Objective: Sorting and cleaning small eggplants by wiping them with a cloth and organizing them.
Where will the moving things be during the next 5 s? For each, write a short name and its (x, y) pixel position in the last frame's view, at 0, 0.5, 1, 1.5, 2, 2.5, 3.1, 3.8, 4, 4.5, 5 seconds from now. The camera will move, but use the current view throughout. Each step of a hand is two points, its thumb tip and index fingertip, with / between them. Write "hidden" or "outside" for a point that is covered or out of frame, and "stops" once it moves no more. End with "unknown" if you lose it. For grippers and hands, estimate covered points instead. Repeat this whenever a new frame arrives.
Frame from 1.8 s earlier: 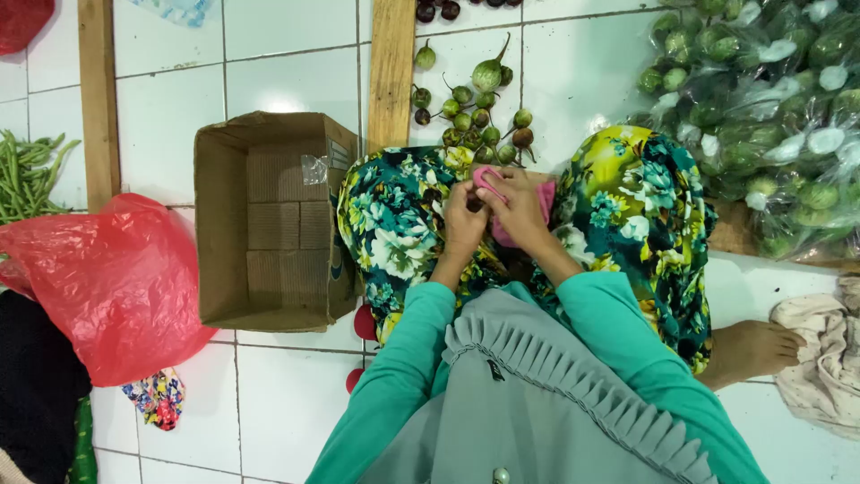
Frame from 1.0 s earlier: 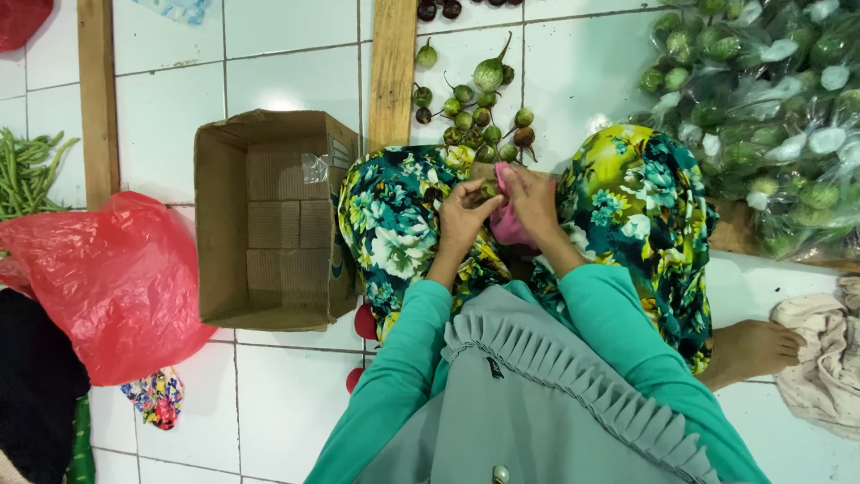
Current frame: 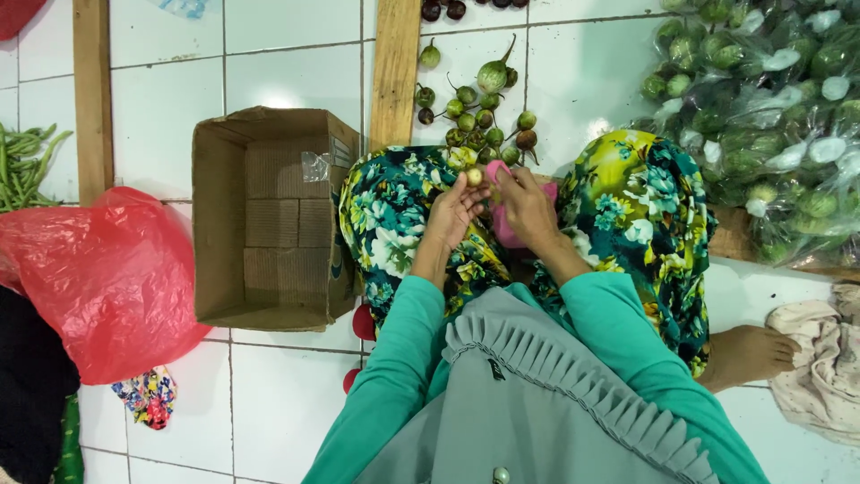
pink cloth with yellow trim: (508, 215) (510, 210) (504, 209) (505, 216) (514, 220) (516, 213) (516, 190) (508, 179) (506, 173) (505, 181) (508, 185)
small brownish-green eggplant: (474, 176) (477, 177) (480, 177) (480, 189) (489, 194) (495, 194) (455, 132) (409, 89) (412, 84) (417, 94) (417, 94)
small round green eggplant: (454, 108) (454, 108) (454, 108) (454, 108) (454, 108) (454, 108) (454, 108) (454, 108) (454, 108) (436, 101) (470, 135)
left hand: (460, 175)/(479, 177) (464, 178)/(488, 181) (469, 177)/(485, 179) (494, 193)/(488, 172) (505, 201)/(505, 185) (504, 199)/(496, 181) (480, 119)/(463, 103) (420, 75)/(401, 72) (421, 74)/(401, 68) (446, 120)/(442, 98) (475, 145)/(459, 128)
right hand: (506, 194)/(498, 171) (501, 199)/(485, 174) (508, 195)/(499, 161) (491, 187)/(493, 171) (503, 181)/(503, 175) (512, 164)/(511, 169) (530, 138)/(527, 139) (503, 142)/(506, 142) (504, 139)/(507, 143) (503, 136)/(507, 138) (524, 136)/(516, 134)

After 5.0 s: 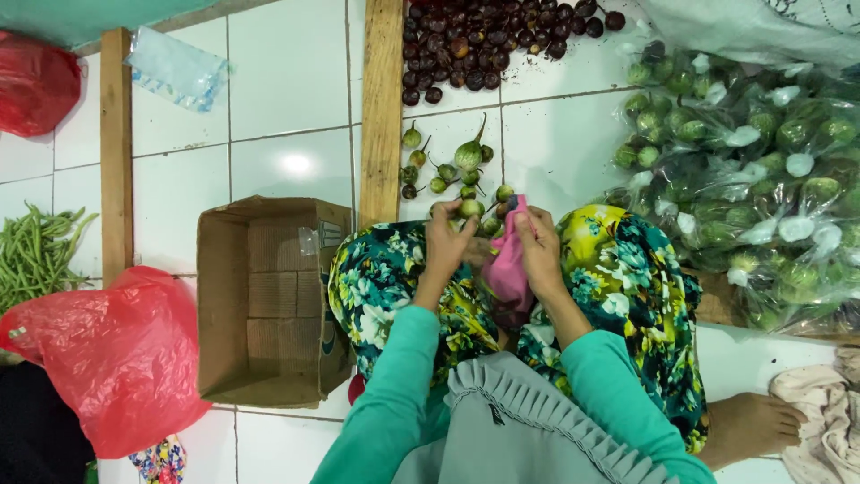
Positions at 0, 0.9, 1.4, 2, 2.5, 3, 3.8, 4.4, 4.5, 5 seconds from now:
pink cloth with yellow trim: (508, 262) (509, 306) (504, 307) (510, 299) (514, 302) (517, 292) (508, 301) (501, 304) (508, 299) (499, 309)
small round green eggplant: (469, 208) (496, 261) (479, 268) (489, 262) (497, 267) (480, 268) hidden hidden hidden hidden
left hand: (475, 220)/(457, 204) (504, 274)/(492, 253) (495, 270)/(483, 252) (502, 270)/(490, 249) (509, 272)/(501, 252) (496, 272)/(480, 255) (491, 268)/(487, 263) (493, 268)/(490, 261) (482, 265)/(475, 257) (490, 252)/(488, 235)
right hand: (520, 216)/(512, 211) (505, 252)/(502, 254) (494, 263)/(494, 249) (500, 256)/(498, 250) (511, 246)/(508, 248) (529, 230)/(523, 237) (486, 278)/(486, 269) (494, 265)/(496, 269) (481, 282)/(483, 273) (495, 270)/(498, 254)

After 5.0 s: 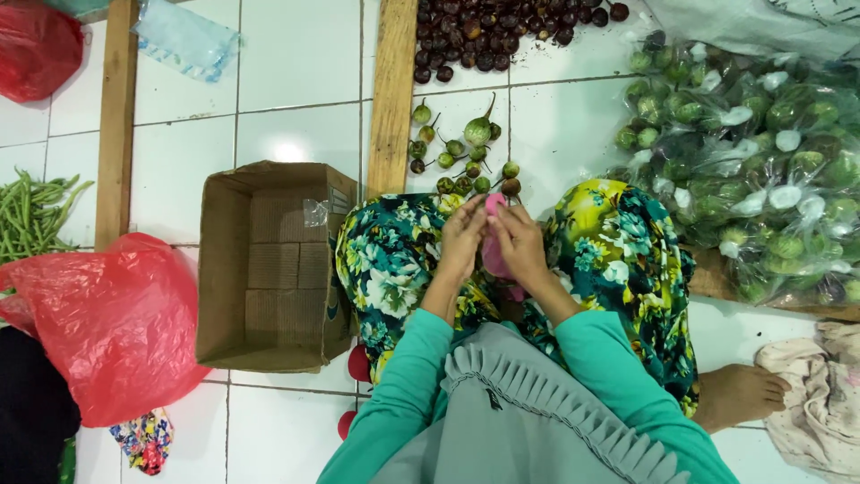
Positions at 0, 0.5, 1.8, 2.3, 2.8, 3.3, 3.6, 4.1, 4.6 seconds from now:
pink cloth with yellow trim: (496, 245) (493, 244) (498, 231) (502, 215) (508, 218) (575, 227) stops
small round green eggplant: hidden (470, 206) (408, 138) (411, 125) (413, 116) (416, 105) stops
left hand: (486, 211)/(484, 198) (461, 206)/(475, 206) (422, 143)/(406, 135) (419, 135)/(406, 123) (432, 134)/(399, 107) (563, 133)/(563, 111) (658, 115)/(664, 94) outside outside
right hand: (492, 220)/(495, 207) (486, 230)/(488, 212) (515, 205)/(520, 192) (512, 197)/(515, 189) (512, 199)/(531, 173) outside outside outside outside

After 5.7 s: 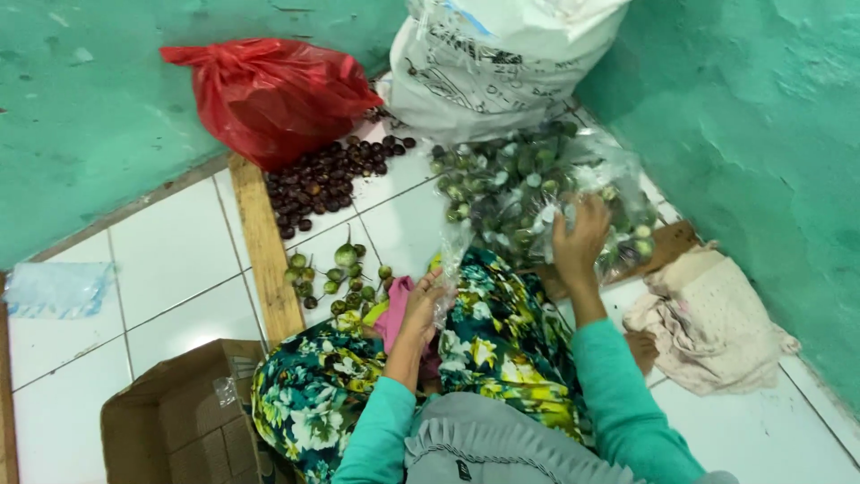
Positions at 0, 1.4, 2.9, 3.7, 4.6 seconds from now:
pink cloth with yellow trim: (398, 312) (398, 312) (398, 312) (396, 318) (357, 327)
small green and white eggplant: (335, 274) (335, 274) (335, 274) (346, 277) (374, 335)
crumpled clear plastic bag: (449, 269) (458, 247) hidden (425, 293) (425, 293)
clear plastic bag: hidden outside (428, 256) (454, 257) (454, 257)
left hand: (446, 288)/(444, 270) (447, 272)/(445, 257) (352, 323)/(352, 316) (355, 295)/(350, 280) (388, 333)/(394, 328)
right hand: (558, 213)/(567, 196) outside (425, 265)/(426, 236) (426, 338)/(412, 316) (426, 320)/(411, 298)

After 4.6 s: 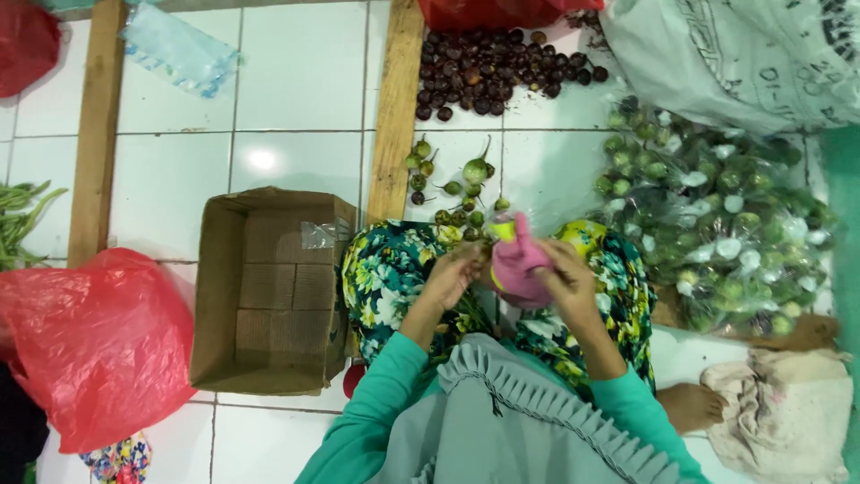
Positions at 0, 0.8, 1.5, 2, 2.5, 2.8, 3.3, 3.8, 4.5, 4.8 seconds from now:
pink cloth with yellow trim: (516, 262) (540, 272) (537, 280) (522, 280) (510, 275) (539, 299) (537, 299) (545, 295) (554, 294) (554, 293)
small green and white eggplant: (477, 255) (508, 257) (526, 269) (513, 279) (492, 295) (511, 309) (532, 305) (555, 298) (559, 279) (559, 289)
left hand: (473, 252)/(479, 249) (497, 252)/(504, 244) (510, 260)/(517, 252) (510, 272)/(513, 259) (513, 288)/(500, 246) (521, 299)/(502, 242) (522, 299)/(499, 240) (537, 299)/(518, 236) (547, 285)/(524, 245) (554, 294)/(528, 244)
right hand: (544, 269)/(541, 240) (570, 260)/(562, 243) (549, 246)/(542, 242) (530, 252)/(524, 250) (512, 277)/(517, 262) (569, 262)/(556, 261) (543, 273)/(543, 266) (553, 272)/(548, 270) (579, 258)/(566, 265) (555, 276)/(556, 270)

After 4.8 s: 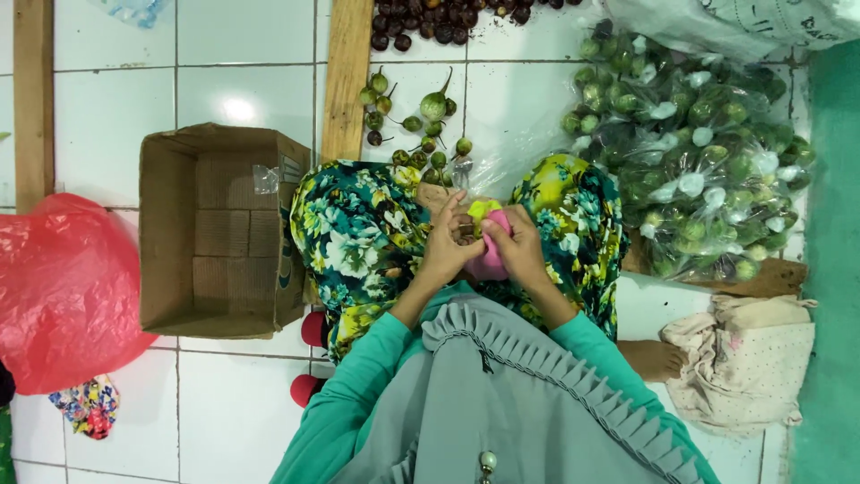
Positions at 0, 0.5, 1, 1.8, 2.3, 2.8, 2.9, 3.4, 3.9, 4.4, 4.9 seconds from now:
pink cloth with yellow trim: (492, 242) (489, 246) (484, 227) (467, 229) stops
small green and white eggplant: (468, 230) (474, 236) (460, 221) (576, 190) (569, 177) (566, 185) (571, 182) (494, 184) (483, 188) (452, 187) (382, 167)
clear plastic bag: (513, 145) (513, 145) (513, 145) (513, 145) (535, 127) (515, 138) (509, 143) (480, 190) (477, 187) (447, 174) (373, 144)
left hand: (486, 241)/(463, 191) (472, 231)/(464, 198) (449, 214)/(454, 206) (522, 168)/(523, 151) (533, 143)/(526, 127) (499, 137)/(494, 136) (490, 145)/(486, 143) (482, 176)/(478, 171) (468, 175)/(469, 166) (452, 164)/(452, 154) (354, 149)/(358, 145)
right hand: (487, 223)/(489, 217) (497, 211)/(489, 208) (478, 236)/(482, 228) (589, 176)/(575, 171) (582, 161)/(568, 158) (581, 162)/(567, 169) (587, 162)/(575, 171) (498, 178)/(503, 170) (503, 175)/(491, 158) (451, 169)/(437, 149) (472, 207)/(477, 184)

